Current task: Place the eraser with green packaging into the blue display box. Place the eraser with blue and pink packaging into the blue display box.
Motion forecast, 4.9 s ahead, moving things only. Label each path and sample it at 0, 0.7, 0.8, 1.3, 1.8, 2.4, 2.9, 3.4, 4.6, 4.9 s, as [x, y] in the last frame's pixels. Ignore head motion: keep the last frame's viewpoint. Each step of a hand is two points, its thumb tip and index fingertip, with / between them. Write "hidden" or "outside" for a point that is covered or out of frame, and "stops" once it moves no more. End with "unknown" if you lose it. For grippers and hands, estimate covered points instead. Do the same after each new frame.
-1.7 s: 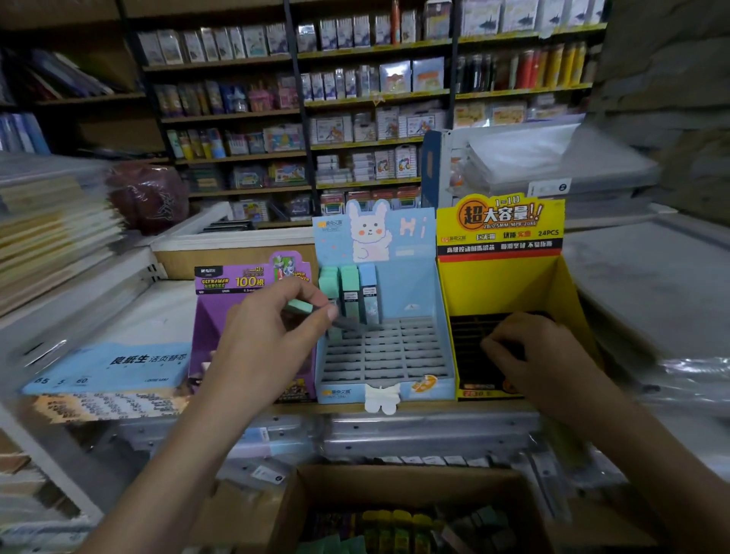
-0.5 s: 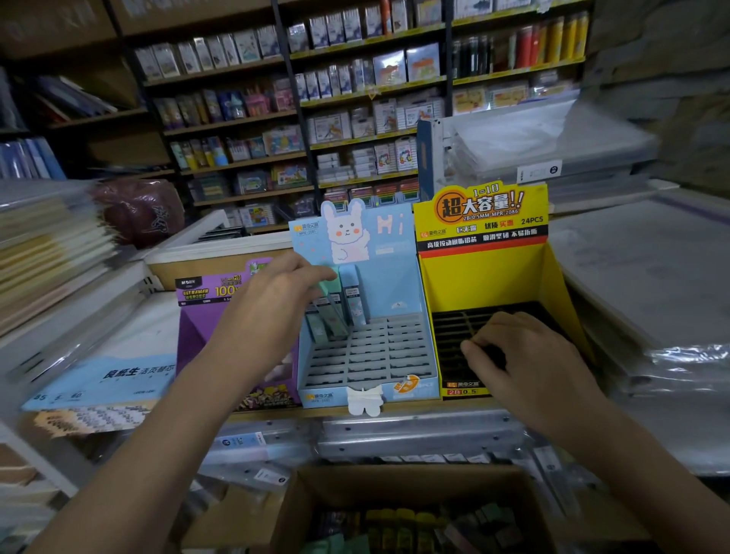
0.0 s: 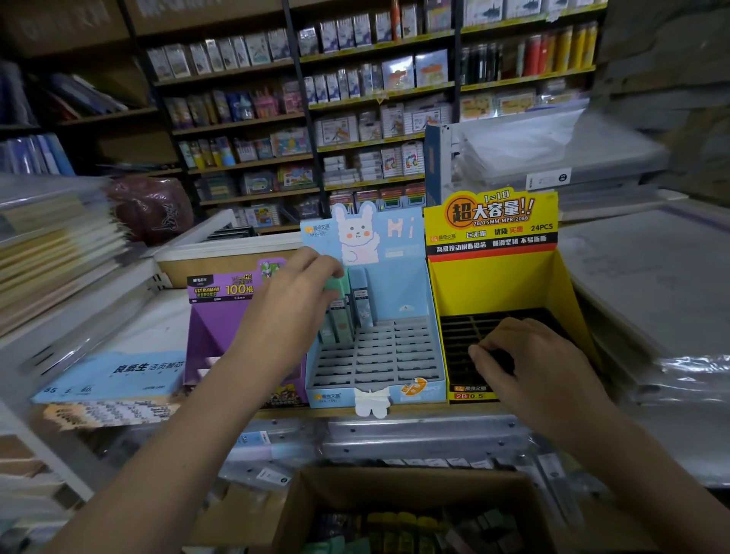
blue-capped slim eraser case: hidden hidden hidden hidden hidden hidden hidden outside [377, 483] [354, 424]
blue-capped slim eraser case: hidden hidden hidden hidden hidden hidden hidden outside [306, 456] [281, 449]
blue-capped slim eraser case: hidden hidden hidden hidden hidden hidden hidden outside [283, 448] [258, 439]
left hand: [331, 289]/[335, 271] [347, 318]/[355, 303] [359, 344]/[368, 333] outside outside outside outside [433, 540]/[437, 531] [324, 431]/[334, 426] [309, 421]/[301, 435]
right hand: [473, 348]/[484, 365] [475, 346]/[478, 360] [483, 356]/[484, 367] [456, 553]/outside outside outside outside outside/[427, 552] [371, 462]/[350, 442] [387, 423]/[370, 406]

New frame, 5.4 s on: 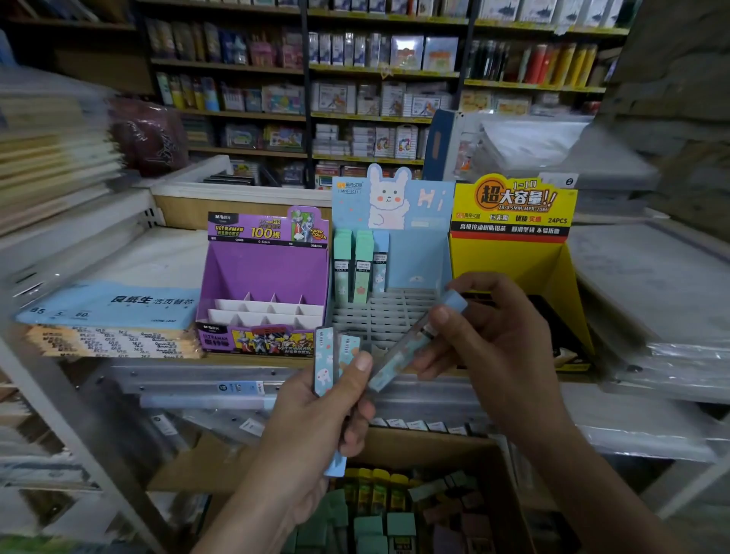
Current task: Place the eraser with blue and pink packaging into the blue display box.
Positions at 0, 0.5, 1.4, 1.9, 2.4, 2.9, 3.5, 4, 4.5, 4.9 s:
blue-capped slim eraser case: [415, 342] [417, 256] [395, 261] stops
blue-capped slim eraser case: [344, 394] [336, 349] [338, 336] [349, 335] [371, 303] [390, 332] [405, 262] [386, 267] stops
blue-capped slim eraser case: [325, 379] [313, 337] [307, 326] [314, 326] [296, 334] [302, 314] [305, 316] [298, 311] [311, 312] [338, 307]
pink-capped slim eraser case: hidden hidden [323, 315] [332, 315] [311, 323] [315, 305] [288, 297] [281, 297] [293, 303] [319, 310]
left hand: [367, 360]/[369, 376] [342, 326]/[346, 330] [339, 311]/[352, 308] [353, 309]/[359, 303] [349, 329]/[345, 321] [353, 298]/[348, 303] [312, 293]/[328, 294] [302, 288]/[316, 299] [315, 291]/[325, 295] [341, 293]/[352, 306]
right hand: [439, 309]/[444, 298] [432, 231]/[437, 228] [408, 235]/[399, 231] [372, 257]/[373, 261] [408, 272]/[408, 271] [382, 330]/[374, 325] [406, 257]/[425, 256] [393, 252]/[403, 260] [386, 263]/[396, 264] [367, 251]/[361, 251]

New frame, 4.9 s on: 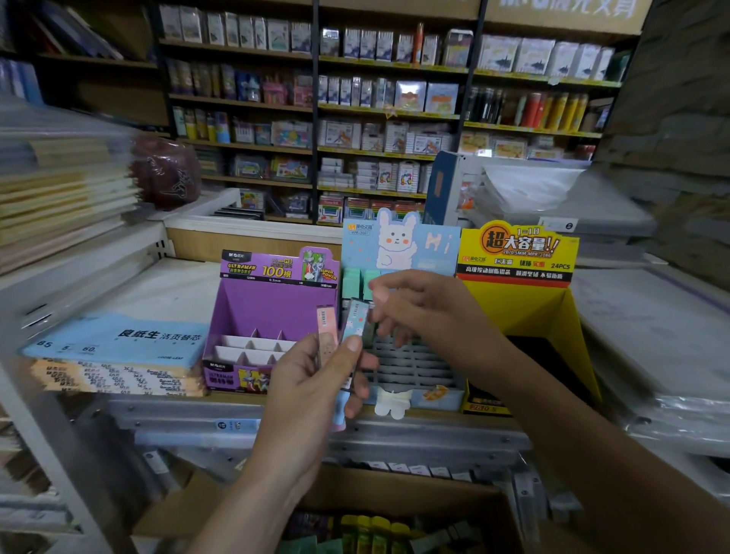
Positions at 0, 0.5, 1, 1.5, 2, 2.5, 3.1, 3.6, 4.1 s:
blue-capped slim eraser case: [350, 352] [371, 343] [418, 332] [419, 296] [406, 305] [405, 304] [409, 310] stops
pink-capped slim eraser case: [330, 354] [314, 351] [323, 357] [314, 358] [312, 356] [317, 351] [397, 318] [417, 301] [434, 302]
left hand: [352, 337]/[362, 351] [355, 342]/[345, 356] [331, 329]/[350, 334] [319, 334]/[342, 328] [313, 329]/[336, 323] [318, 327]/[335, 339] [397, 333]/[414, 313] [423, 298]/[428, 288] [436, 290]/[442, 292]
right hand: [378, 296]/[371, 294] [409, 343]/[403, 320] [414, 338]/[420, 329] [421, 289]/[422, 292] [408, 302]/[415, 296] [406, 305]/[422, 295] [501, 361]/[498, 369] [502, 359]/[511, 384] [506, 358]/[499, 373]

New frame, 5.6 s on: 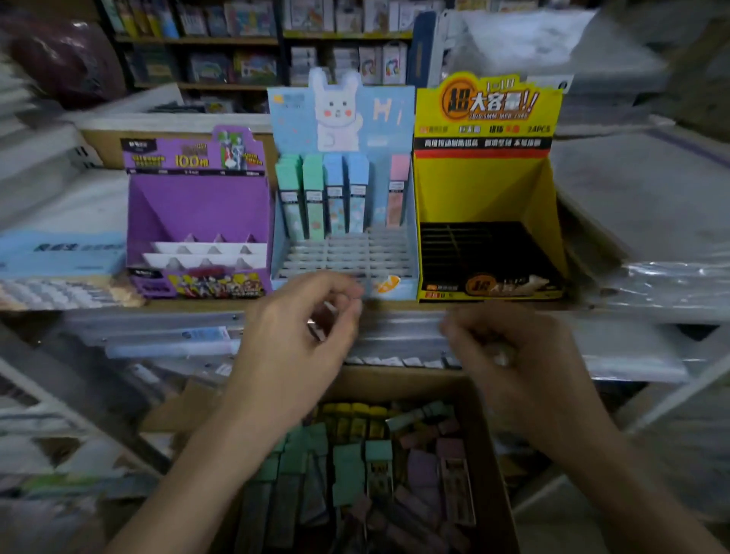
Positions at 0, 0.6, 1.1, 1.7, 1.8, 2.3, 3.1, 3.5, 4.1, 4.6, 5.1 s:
pink-capped slim eraser case: hidden hidden hidden hidden hidden [371, 470] [330, 451] [330, 385] [363, 163] [353, 165] [356, 172]
pink-capped slim eraser case: hidden hidden hidden [403, 506] [401, 496] [367, 447] [332, 421] [294, 379] [269, 310] [275, 285] [289, 285]
pink-capped slim eraser case: hidden hidden hidden hidden hidden hidden [323, 412] [286, 368] [261, 298] [268, 277] [279, 274]
pink-capped slim eraser case: hidden hidden [353, 529] [355, 506] [353, 492] [351, 446] [310, 407] [271, 367] [241, 294] [248, 272] [261, 271]
left hand: [352, 302]/[363, 293] [358, 512]/[357, 474] [353, 528]/[347, 518] [352, 503]/[350, 505] [351, 487]/[350, 493] [361, 431]/[366, 429] [346, 407]/[348, 388] [301, 366]/[306, 350] [285, 294]/[288, 290] [294, 270]/[298, 274] [303, 265]/[310, 266]
right hand: [448, 327]/[443, 333] [395, 514]/[407, 511] [397, 546]/[408, 517] [390, 485]/[399, 501] [386, 470]/[389, 485] [375, 439]/[363, 430] [349, 417]/[336, 411] [369, 359]/[352, 345] [414, 153]/[418, 149] [390, 157]/[387, 142] [375, 159]/[373, 151]

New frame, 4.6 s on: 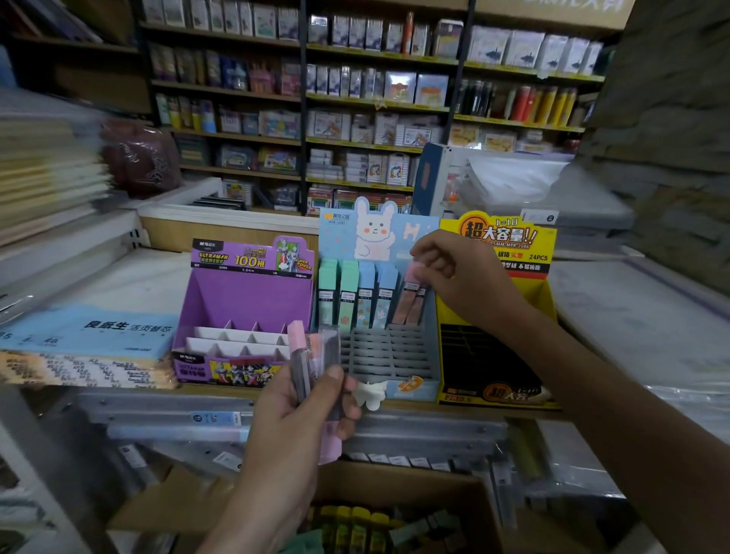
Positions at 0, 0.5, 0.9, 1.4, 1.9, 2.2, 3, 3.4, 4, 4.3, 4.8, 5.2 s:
pink-capped slim eraser case: [331, 388] [342, 389] [353, 386] [376, 396] [387, 356] [401, 392] [424, 289] [422, 297] stops
pink-capped slim eraser case: [318, 377] [328, 375] [340, 377] [363, 384] [317, 376] [334, 362] [337, 374] [336, 371] [345, 366] [358, 380] [372, 344] [413, 377]
pink-capped slim eraser case: [301, 371] [314, 371] [324, 368] [347, 369] [297, 358] [316, 345] [317, 353] [313, 352] [319, 350] [333, 353] [309, 348] [332, 347]
left hand: [340, 372]/[346, 377] [350, 367]/[358, 371] [359, 363]/[370, 360] [381, 366]/[394, 362] [352, 355]/[343, 358] [369, 347]/[350, 354] [339, 355]/[357, 347] [336, 349]/[345, 336] [347, 351]/[354, 343] [366, 354]/[369, 343] [339, 352]/[339, 329] [366, 349]/[369, 341]
right hand: [418, 271]/[416, 259] [403, 270]/[401, 262] [388, 283]/[390, 289] [367, 323]/[391, 347] [416, 354]/[423, 342] [386, 395]/[374, 363] [432, 269]/[423, 256] [430, 280]/[432, 268] [421, 282]/[416, 260] [369, 320]/[363, 315] [410, 337]/[418, 329] [390, 373]/[372, 339]

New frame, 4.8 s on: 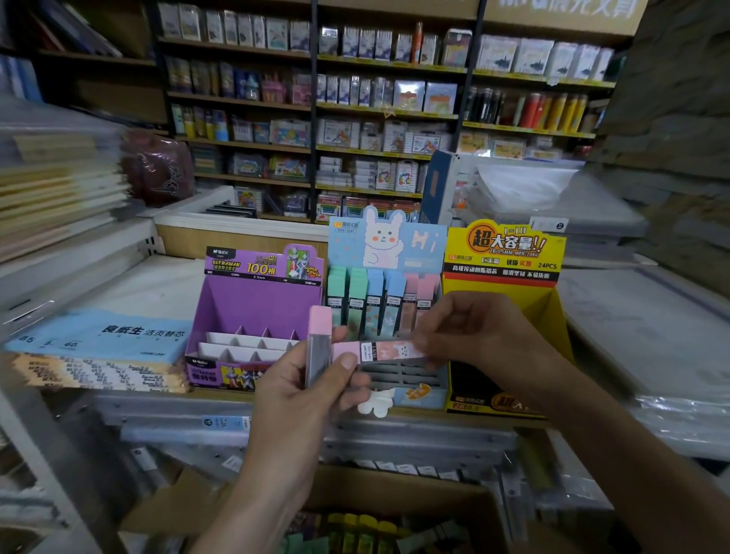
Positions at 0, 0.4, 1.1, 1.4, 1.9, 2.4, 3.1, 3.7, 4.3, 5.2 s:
pink-capped slim eraser case: [380, 351] [421, 384] [411, 297] stops
pink-capped slim eraser case: [318, 354] [341, 354] [322, 369] [321, 368] [322, 368] [324, 369] [333, 344] [390, 295] [426, 307] [431, 309]
left hand: [348, 359]/[348, 336] [374, 356]/[378, 348] [331, 360]/[354, 356] [329, 358]/[353, 354] [331, 357]/[353, 352] [334, 359]/[355, 353] [336, 331]/[355, 343] [387, 289]/[405, 303] [416, 307]/[435, 313] [424, 319]/[429, 324]
right hand: [418, 345]/[426, 336] [397, 380]/[380, 346] [422, 278]/[422, 270] [425, 275]/[420, 275] [414, 281]/[416, 269] [410, 288]/[413, 279] [476, 335]/[470, 335] [491, 361]/[489, 377] [496, 358]/[497, 382] [502, 354]/[498, 381]

